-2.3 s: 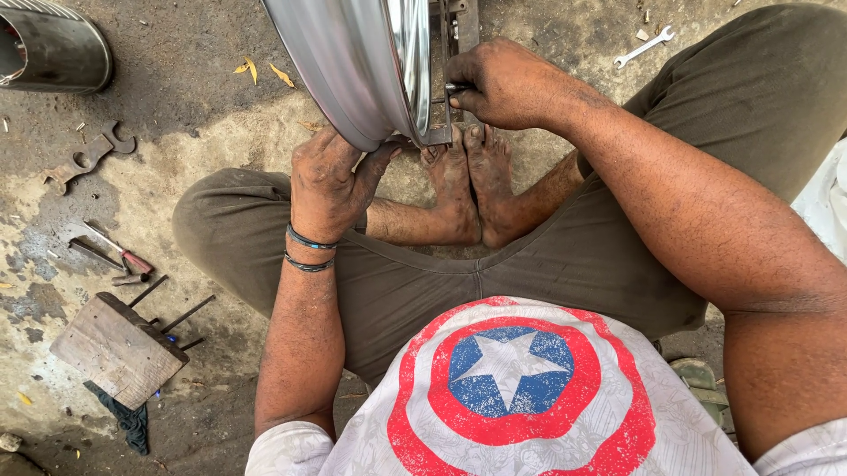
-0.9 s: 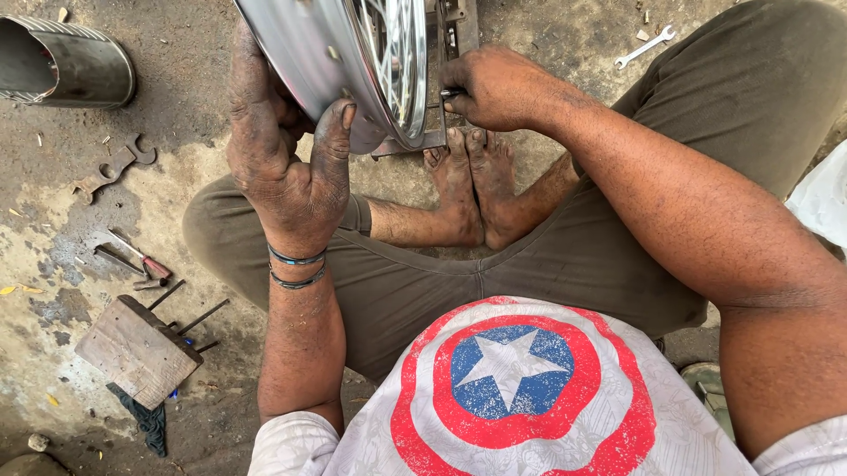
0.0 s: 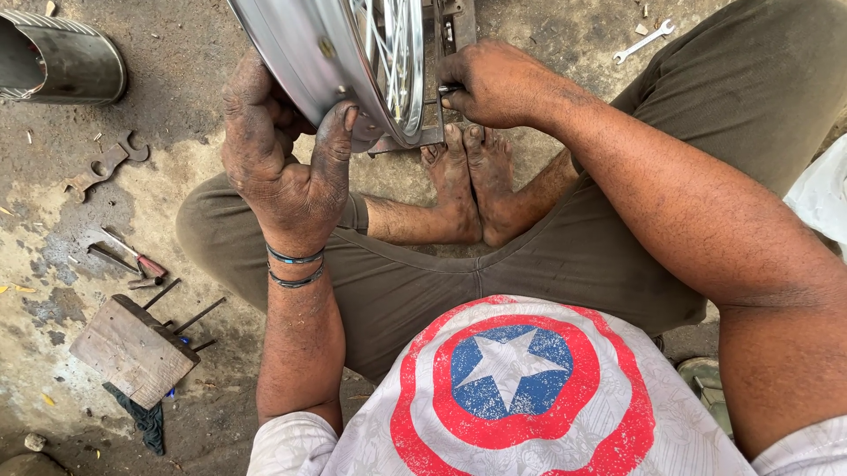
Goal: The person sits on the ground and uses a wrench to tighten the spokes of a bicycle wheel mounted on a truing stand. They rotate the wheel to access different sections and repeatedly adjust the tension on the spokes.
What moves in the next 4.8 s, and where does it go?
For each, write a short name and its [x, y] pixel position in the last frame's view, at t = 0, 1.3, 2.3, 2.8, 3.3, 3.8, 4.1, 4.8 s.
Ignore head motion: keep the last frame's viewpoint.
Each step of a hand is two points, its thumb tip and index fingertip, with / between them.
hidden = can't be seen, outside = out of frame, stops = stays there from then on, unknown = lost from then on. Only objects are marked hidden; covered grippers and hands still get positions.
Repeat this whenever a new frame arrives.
silver spoked wheel: [341, 59] [334, 64] [328, 65] outside outside outside outside outside
small metal spoke wrench: [449, 89] [446, 89] [421, 81] [392, 75] [408, 85] [412, 94] [421, 100] hidden
left hand: [354, 109]/[273, 54] [339, 105]/[310, 85] [386, 135]/[383, 124] [379, 127]/[378, 112] [395, 142]/[373, 101] [385, 146]/[369, 105] [378, 141]/[372, 115] [378, 138]/[369, 110]
right hand: [452, 100]/[443, 83] [451, 101]/[442, 84] [438, 81]/[423, 66] [390, 88]/[385, 66] [403, 89]/[391, 76] [420, 97]/[414, 80] [424, 104]/[425, 94] [395, 106]/[377, 86]

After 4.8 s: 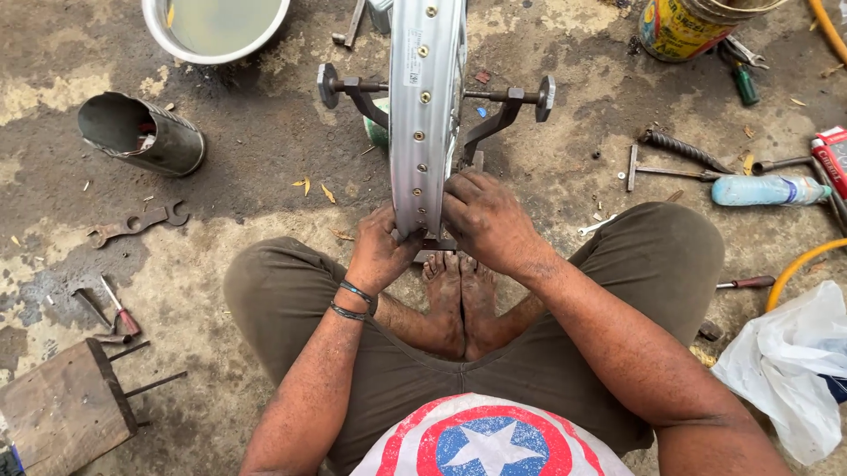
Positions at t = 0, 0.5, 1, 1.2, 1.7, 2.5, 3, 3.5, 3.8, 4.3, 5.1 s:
silver spoked wheel: [426, 100] [430, 114] [413, 75] [419, 74] [405, 88] [412, 93] [428, 181] [450, 194] [375, 194] [380, 198] [371, 189]
small metal spoke wrench: hidden hidden [428, 227] [442, 206] [476, 152] [469, 173] [489, 176] [475, 199] [467, 212] [466, 214] [462, 218]
left hand: [421, 237]/[421, 217] [423, 240]/[421, 221] [410, 236]/[410, 225] [413, 233]/[408, 220] outside [362, 207]/[355, 193] [355, 206]/[350, 198] [362, 198]/[358, 195] [355, 206]/[350, 200] [360, 206]/[351, 204] [361, 207]/[353, 201]
right hand: [446, 217]/[439, 201] [442, 227]/[437, 207] [431, 233]/[450, 225] [433, 220]/[446, 214] [482, 167]/[485, 164] [473, 187]/[477, 178] [495, 186]/[488, 183] [459, 225]/[461, 210] [457, 228]/[466, 219] stops

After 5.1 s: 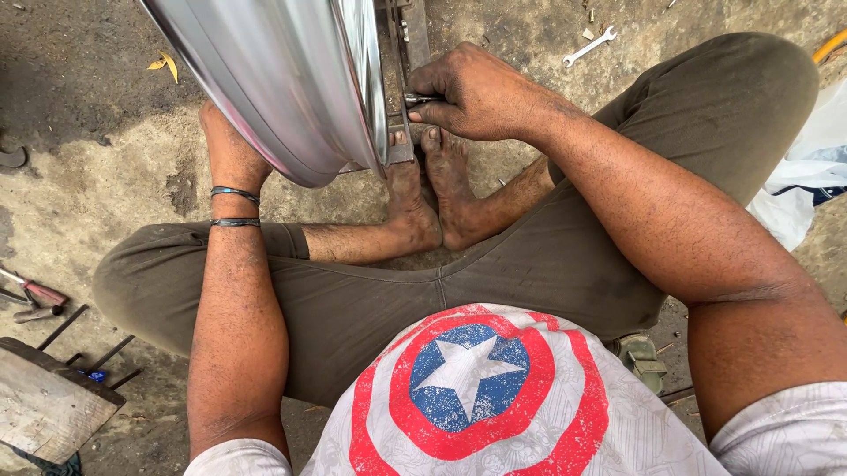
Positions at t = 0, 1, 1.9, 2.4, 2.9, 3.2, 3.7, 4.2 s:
left hand: [281, 105]/[266, 98] [266, 107]/[271, 104] [354, 165]/[346, 153] [318, 187]/[244, 131] [347, 172]/[285, 136] [350, 170]/[288, 136] [354, 171]/[290, 135] [350, 174]/[295, 145]

